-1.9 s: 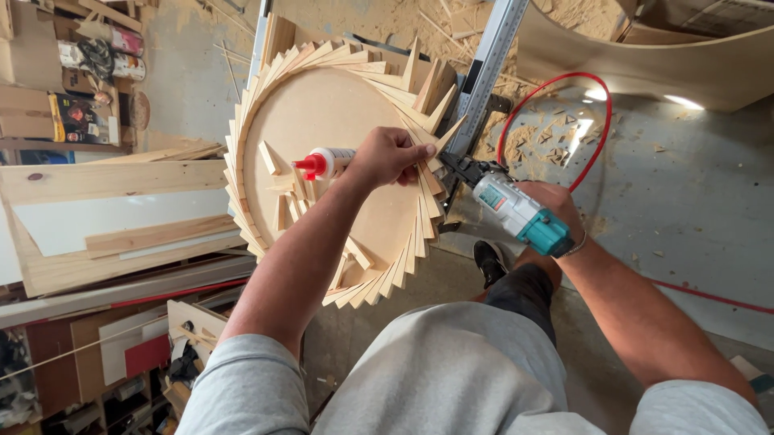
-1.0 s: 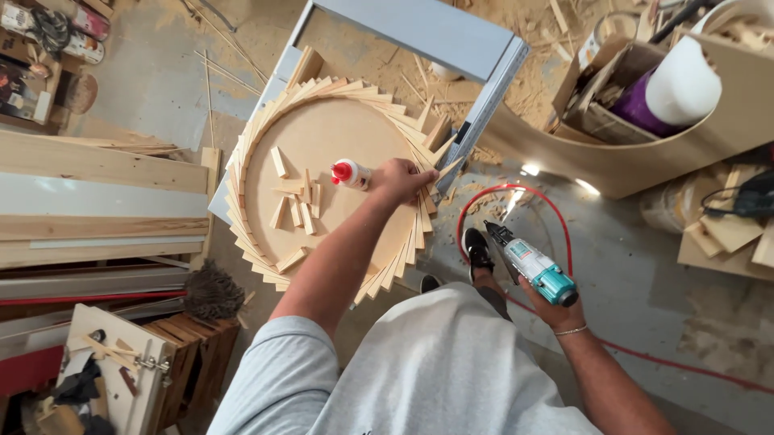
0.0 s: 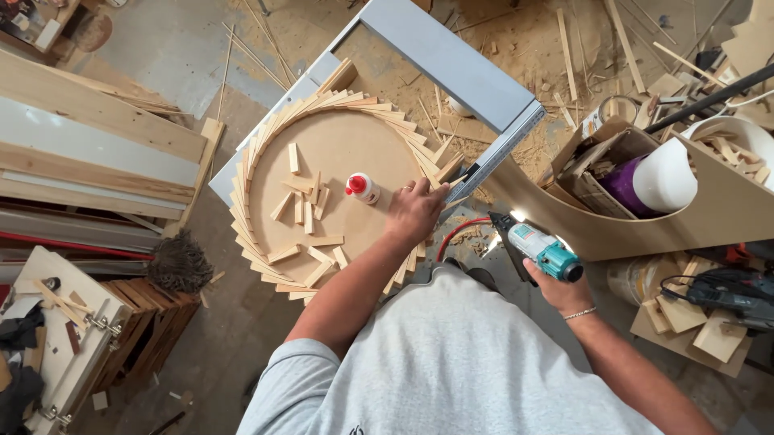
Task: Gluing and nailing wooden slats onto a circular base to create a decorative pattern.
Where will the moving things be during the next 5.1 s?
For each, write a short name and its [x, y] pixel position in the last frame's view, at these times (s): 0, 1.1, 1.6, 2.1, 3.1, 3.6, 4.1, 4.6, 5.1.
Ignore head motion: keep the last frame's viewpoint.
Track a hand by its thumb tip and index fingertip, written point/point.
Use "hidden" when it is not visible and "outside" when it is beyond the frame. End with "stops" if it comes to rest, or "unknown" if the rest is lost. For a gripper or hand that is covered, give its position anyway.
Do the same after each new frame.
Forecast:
teal and silver nail gun: [536, 247] [529, 159] [518, 150] [533, 169] [466, 88] [454, 83] [456, 90] [487, 118] [487, 118]
tapered wooden slat: [327, 240] [327, 240] [327, 240] [322, 244] [370, 256] [361, 268] [404, 236] [445, 240] [444, 242]
left hand: [444, 206]/[447, 188] [391, 315]/[395, 321] [256, 262]/[266, 263] [306, 252]/[309, 245] [367, 271]/[360, 266] [364, 275]/[363, 272] [398, 246]/[394, 240] [440, 241]/[438, 230] [427, 239]/[429, 238]
right hand: [523, 256]/[541, 265] [524, 175]/[541, 189] [529, 160]/[544, 181] [535, 182]/[545, 202] [473, 104]/[466, 72] [461, 101]/[452, 67] [460, 123]/[472, 78] [453, 236]/[448, 231] [448, 244]/[447, 234]

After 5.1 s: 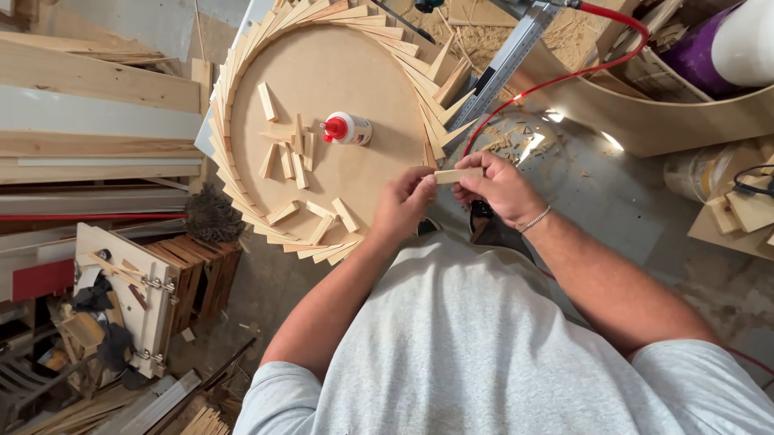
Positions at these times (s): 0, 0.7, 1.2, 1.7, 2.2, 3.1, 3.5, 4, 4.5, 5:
tapered wooden slat: [457, 176] [460, 188] [461, 158] [457, 156] [464, 154] [456, 157] stops
left hand: [433, 180]/[436, 178] [443, 200]/[443, 181] [425, 172]/[419, 154] [428, 165]/[424, 155] [438, 161]/[420, 162] stops
right hand: [462, 179]/[459, 166] [471, 182]/[461, 177] [463, 154]/[462, 152] [460, 150]/[460, 149] [455, 154]/[456, 160] [441, 158]/[447, 174] [457, 182]/[452, 169] [452, 180]/[444, 168] [450, 183]/[444, 166] [476, 185]/[470, 167]

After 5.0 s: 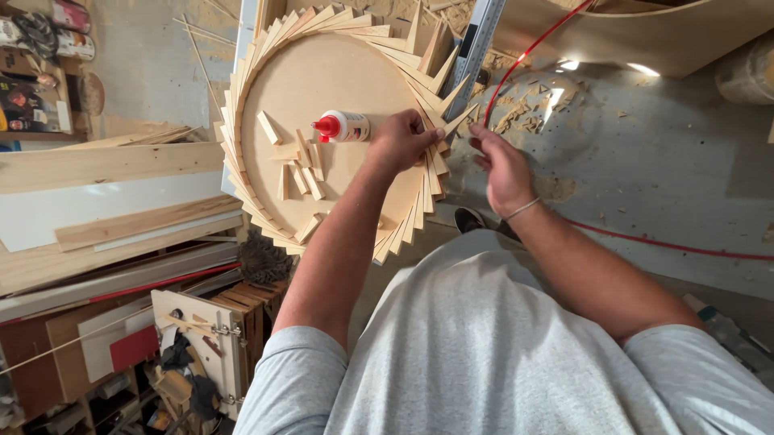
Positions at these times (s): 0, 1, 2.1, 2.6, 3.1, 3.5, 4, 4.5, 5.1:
teal and silver nail gun: hidden hidden outside outside [559, 156] [509, 200] [500, 197] [498, 195] [529, 208]
right hand: [486, 140]/[475, 125] [461, 191]/[467, 184] outside outside [540, 174]/[550, 174] [497, 207]/[501, 186] [492, 197]/[492, 176] [488, 194]/[490, 175] [516, 215]/[532, 198]

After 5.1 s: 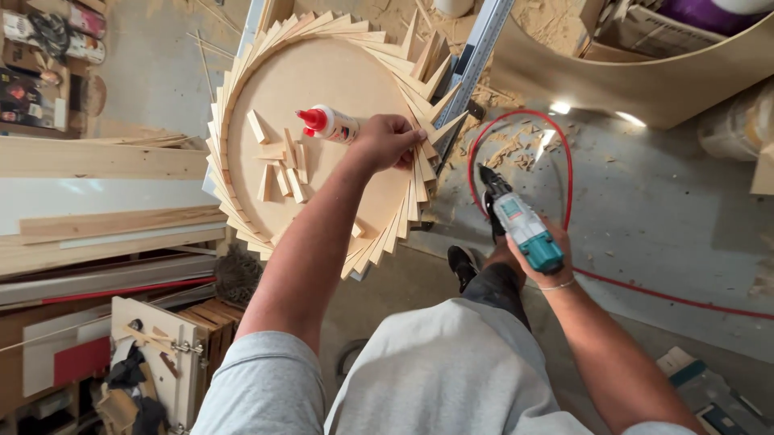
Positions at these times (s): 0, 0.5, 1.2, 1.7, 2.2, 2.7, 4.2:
teal and silver nail gun: [520, 224] [595, 95] outside outside outside stops
circular wooden base with slatted rim: [321, 143] [321, 143] [321, 143] [321, 143] [321, 143] [321, 143] [333, 157]
left hand: [425, 131]/[415, 142] [427, 134]/[413, 146] [428, 123]/[408, 140] [422, 115]/[404, 135] [411, 107]/[409, 132] [413, 108]/[410, 132] [268, 246]/[278, 252]
right hand: [506, 234]/[524, 217] [580, 123]/[596, 112] outside outside [478, 52]/[485, 80] [469, 121]/[474, 131] [423, 210]/[429, 214]

